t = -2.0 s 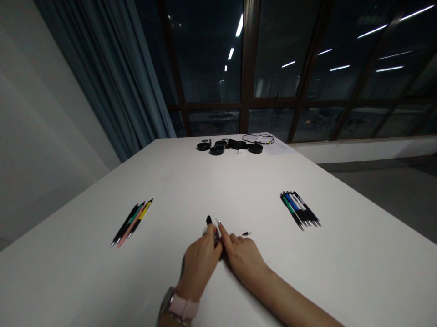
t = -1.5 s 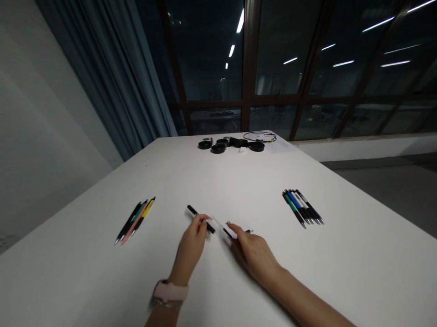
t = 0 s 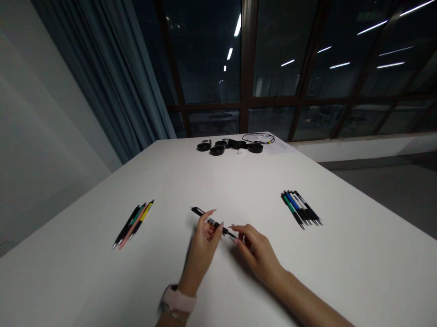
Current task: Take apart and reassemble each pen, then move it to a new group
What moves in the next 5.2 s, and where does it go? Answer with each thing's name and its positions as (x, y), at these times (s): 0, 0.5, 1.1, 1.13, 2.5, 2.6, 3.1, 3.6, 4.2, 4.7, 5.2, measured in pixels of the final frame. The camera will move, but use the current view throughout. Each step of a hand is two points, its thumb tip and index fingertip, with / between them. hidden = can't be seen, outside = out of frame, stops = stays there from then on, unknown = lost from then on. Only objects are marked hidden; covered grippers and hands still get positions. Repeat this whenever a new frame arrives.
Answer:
black pen barrel: (210, 221) (214, 228) (204, 225) (204, 225) (206, 224) (206, 224) (208, 225) (211, 226) (215, 230) (216, 228) (212, 227)
pale ink refill with dark end: (231, 235) (230, 232) (227, 229) (228, 229) (229, 227) (229, 226) (231, 229) hidden hidden hidden hidden
left hand: (220, 225)/(214, 213) (224, 224)/(219, 228) (216, 220)/(210, 224) (216, 220)/(210, 224) (218, 221)/(212, 223) (218, 220)/(212, 223) (220, 221)/(214, 225) (224, 224)/(219, 226) (228, 230)/(223, 231) (227, 226)/(222, 229) (225, 224)/(219, 228)
right hand: (237, 240)/(230, 231) (236, 241)/(233, 224) (245, 228)/(244, 220) (246, 228)/(244, 221) (242, 224)/(241, 223) (241, 225)/(240, 224) (238, 228)/(238, 227) (237, 230)/(236, 233) (241, 223)/(241, 253) (241, 228)/(242, 250) (240, 233)/(241, 236)

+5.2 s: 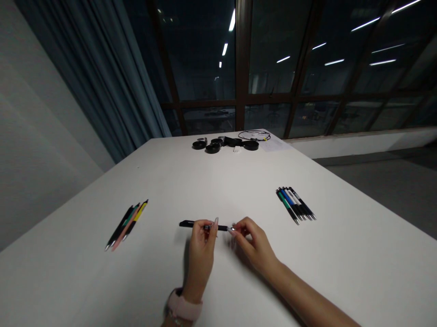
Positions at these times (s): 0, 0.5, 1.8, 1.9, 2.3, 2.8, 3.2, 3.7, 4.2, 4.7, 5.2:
black pen barrel: (204, 226) (205, 227) (207, 226) (207, 226) (207, 227) (208, 226) (208, 227) (207, 227) (210, 222) (212, 224) (224, 217)
left hand: (217, 222)/(211, 226) (219, 225)/(213, 228) (220, 226)/(216, 228) (219, 225)/(216, 228) (219, 226)/(216, 228) (220, 226)/(216, 229) (220, 226)/(216, 228) (221, 227)/(218, 230) (216, 222)/(185, 208) (212, 219)/(196, 208) (211, 217)/(190, 208)
right hand: (232, 231)/(234, 234) (231, 233)/(232, 240) (228, 230)/(231, 238) (228, 231)/(232, 240) (228, 233)/(232, 244) (230, 228)/(233, 245) (231, 227)/(234, 247) (230, 229)/(233, 247) (230, 227)/(231, 246) (228, 232)/(233, 249) (244, 223)/(246, 234)

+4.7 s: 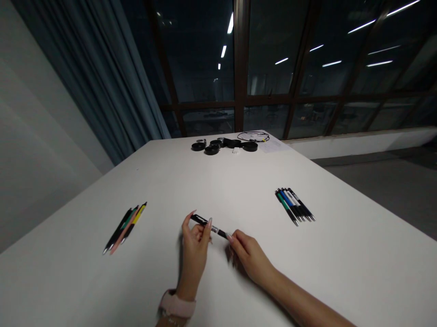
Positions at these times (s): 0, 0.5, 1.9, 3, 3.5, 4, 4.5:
black pen barrel: (210, 227) (223, 220) (282, 207) stops
yellow pen barrel: (135, 221) (135, 221) (135, 221) (142, 222) (178, 213) (230, 226) (237, 225)
left hand: (211, 222)/(195, 211) (209, 220)/(189, 210) (202, 219)/(203, 221) (139, 232)/(131, 232) (170, 225)/(168, 226) (222, 235)/(220, 245) (221, 230)/(217, 249)
right hand: (227, 235)/(232, 251) (243, 226)/(245, 237) (246, 225)/(254, 244) (234, 243)/(242, 261) (234, 244)/(242, 260) (236, 243)/(241, 258) (231, 240)/(242, 251)

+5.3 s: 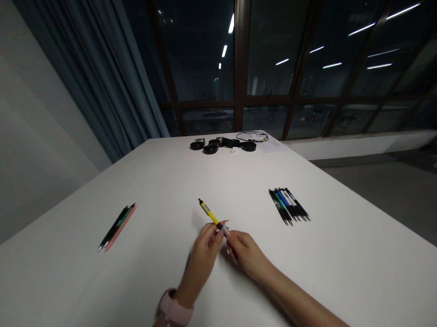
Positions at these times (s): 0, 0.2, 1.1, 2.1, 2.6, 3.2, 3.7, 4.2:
yellow pen barrel: (214, 219) (210, 222) (206, 226) (204, 226) (199, 226) (198, 225) (200, 226) (184, 222)
silver pen tip: hidden (233, 240) (230, 238) (231, 236) (227, 235) (228, 232) hidden hidden
left hand: (224, 229)/(227, 225) (223, 227)/(227, 223) (221, 226)/(218, 235) (220, 225)/(219, 231) (220, 227)/(220, 232) (214, 223)/(214, 230) (217, 225)/(218, 229) (198, 216)/(199, 225)
right hand: (224, 225)/(229, 252) (231, 221)/(233, 249) (224, 237)/(227, 244) (230, 223)/(222, 227) (225, 228)/(221, 227) (224, 229)/(224, 234) (224, 230)/(223, 242) (235, 220)/(235, 230)

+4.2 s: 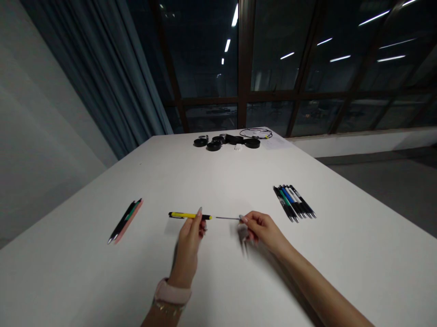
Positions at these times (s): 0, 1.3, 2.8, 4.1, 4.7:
yellow pen barrel: (190, 216) (218, 224) stops
left hand: (204, 211)/(205, 220) (220, 226)/(220, 223) (211, 231)/(223, 219) (244, 263)/(245, 279) (223, 230)/(221, 243)
right hand: (241, 215)/(241, 225) (240, 231)/(235, 228) (245, 219)/(240, 214) (235, 243)/(244, 259) (239, 223)/(236, 217)

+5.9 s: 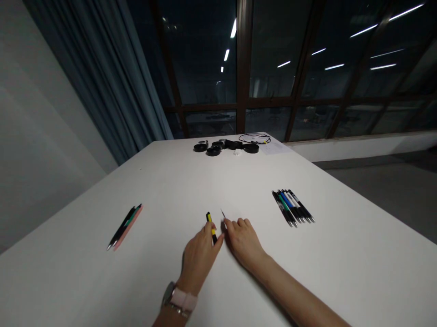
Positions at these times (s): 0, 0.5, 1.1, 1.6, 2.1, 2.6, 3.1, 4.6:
yellow pen barrel: (212, 230) (203, 221) (189, 219) (187, 218) (208, 223) (213, 227) (203, 223) (206, 224)
thin dark ink refill: (225, 218) (222, 219) (218, 228) (215, 233) (232, 230) (229, 227) (226, 224) (230, 226)
left hand: (217, 233)/(215, 229) (207, 219)/(208, 218) (196, 214)/(192, 217) (196, 214)/(191, 217) (220, 223)/(218, 219) (225, 226)/(222, 227) (215, 221)/(211, 222) (214, 220)/(215, 222)
right hand: (230, 230)/(224, 220) (233, 232)/(223, 222) (231, 237)/(225, 229) (229, 242)/(223, 235) (237, 223)/(235, 219) (235, 228)/(231, 222) (237, 226)/(237, 222) (235, 228)/(235, 222)

